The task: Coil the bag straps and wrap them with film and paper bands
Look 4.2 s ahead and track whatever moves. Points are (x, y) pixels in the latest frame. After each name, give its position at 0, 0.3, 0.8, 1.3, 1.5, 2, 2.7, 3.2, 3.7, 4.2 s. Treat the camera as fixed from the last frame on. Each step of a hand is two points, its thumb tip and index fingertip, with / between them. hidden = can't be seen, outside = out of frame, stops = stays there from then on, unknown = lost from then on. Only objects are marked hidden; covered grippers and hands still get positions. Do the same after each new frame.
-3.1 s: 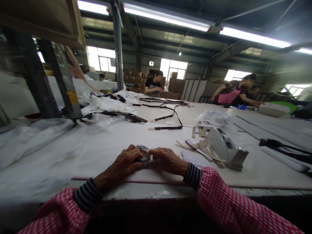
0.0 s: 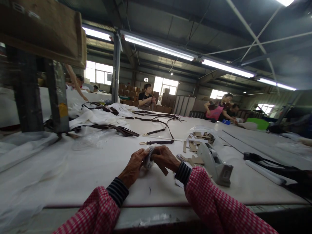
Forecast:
coiled strap wrapped in film: (148, 158) (147, 157) (148, 158) (155, 162) (155, 162) (152, 167) (152, 163) (150, 162) (151, 161) (152, 164)
brown paper band: (162, 168) (155, 161) (160, 160) (157, 167) (156, 168) (154, 163) (154, 165) stops
left hand: (151, 150)/(149, 156) (152, 149)/(149, 157) (151, 149)/(149, 156) (157, 170)/(156, 173) (155, 170)/(155, 173) (153, 162)/(153, 159) (154, 173)/(154, 170) (154, 170)/(155, 168) (154, 170)/(153, 172) (154, 172)/(153, 171)
right hand: (153, 157)/(153, 160) (154, 162)/(153, 163) (166, 162)/(162, 154) (157, 172)/(156, 175) (157, 171)/(157, 175) (156, 167)/(158, 169) (153, 167)/(154, 167) (155, 165)/(153, 168) (159, 174)/(151, 170) (162, 179)/(154, 173)

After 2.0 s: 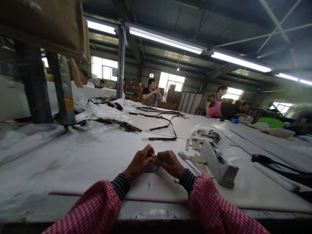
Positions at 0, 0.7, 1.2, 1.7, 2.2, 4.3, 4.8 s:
coiled strap wrapped in film: (152, 163) (152, 159) (150, 158) (151, 157) (152, 160) (148, 149) (146, 148)
brown paper band: (154, 159) (154, 161) (153, 160) (153, 160) (154, 162) (143, 152) (144, 153)
left hand: (152, 158)/(153, 156) (153, 169)/(153, 166) (153, 166)/(155, 164) (154, 166)/(153, 168) (153, 168)/(153, 167) (148, 151)/(147, 153) (148, 152)/(146, 153)
right hand: (156, 163)/(157, 165) (153, 163)/(154, 163) (155, 162)/(153, 164) (158, 170)/(151, 166) (161, 176)/(154, 169) (167, 153)/(171, 160) (148, 149)/(153, 154)

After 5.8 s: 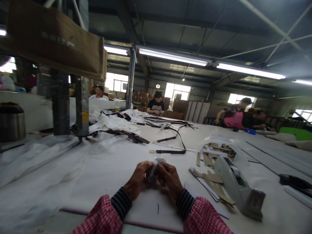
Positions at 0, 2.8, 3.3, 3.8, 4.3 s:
left hand: (152, 161)/(155, 172) (89, 149)/(84, 147) (115, 163)/(113, 162) (114, 162)/(118, 157) (114, 163)/(117, 160)

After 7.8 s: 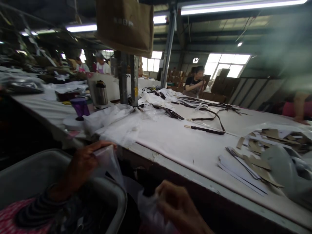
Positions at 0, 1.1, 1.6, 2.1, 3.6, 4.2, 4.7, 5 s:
dark leather strap with gold clasps: (221, 124) (221, 124) (221, 124) (221, 124) (192, 141) (186, 137) (182, 143) (182, 143)
long translucent film sleeve: (108, 162) (170, 158) (184, 141) (192, 140) (170, 198) (149, 203) (152, 198) (154, 195)
left hand: (106, 156)/(117, 145) (171, 144)/(172, 147) (187, 141)/(185, 134) (198, 137)/(193, 140) (175, 195)/(170, 206) (155, 200)/(154, 206) (158, 196)/(157, 202) (160, 190)/(161, 196)
right hand: (159, 203)/(162, 212) (179, 142)/(172, 144) (197, 130)/(185, 137) (195, 129)/(198, 137) (181, 167)/(180, 177) (176, 157)/(176, 157) (170, 163)/(171, 166) (172, 165)/(174, 169)

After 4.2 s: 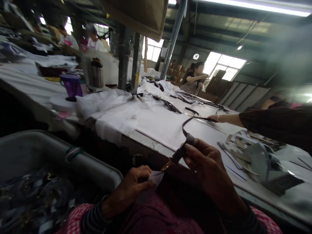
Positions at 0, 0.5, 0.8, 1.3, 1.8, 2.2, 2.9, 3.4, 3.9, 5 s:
dark leather strap with gold clasps: (184, 130) (178, 133) (181, 133) (187, 133) (186, 139) (192, 134) (190, 134) (188, 138) (182, 140) (185, 137)
long translucent film sleeve: (151, 185) (155, 182) (159, 178) (155, 180) (146, 183) (148, 180) (155, 176) (153, 176) (158, 173) (158, 175)
left hand: (158, 183)/(156, 188) (160, 180)/(159, 184) (166, 174)/(164, 180) (162, 164)/(160, 173) (153, 168)/(147, 180) (156, 163)/(155, 177) (164, 157)/(162, 170) (160, 159)/(157, 174) (165, 158)/(163, 171) (167, 158)/(165, 169)
right hand: (186, 145)/(184, 145) (178, 150)/(177, 153) (179, 153)/(179, 156) (173, 163)/(169, 159) (179, 155)/(171, 158) (178, 147)/(175, 147) (169, 154)/(168, 158) (178, 149)/(176, 152) (177, 151)/(170, 156) (182, 138)/(176, 141)

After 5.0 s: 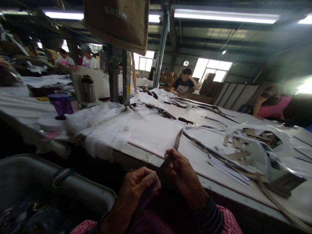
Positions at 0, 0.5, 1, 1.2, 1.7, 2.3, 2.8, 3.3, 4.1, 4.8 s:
dark leather strap with gold clasps: (175, 146) (179, 143) (196, 133) (191, 128) (172, 143) (163, 64) (147, 65) (146, 39) (140, 116) (144, 87)
long translucent film sleeve: (149, 194) (148, 185) (147, 176) (150, 188) (135, 204) (140, 196) (92, 186) (100, 174) (116, 161) (121, 149)
right hand: (172, 148)/(167, 151) (187, 131)/(173, 134) (186, 135)/(175, 133) (175, 141)/(158, 127) (180, 131)/(153, 131) unknown

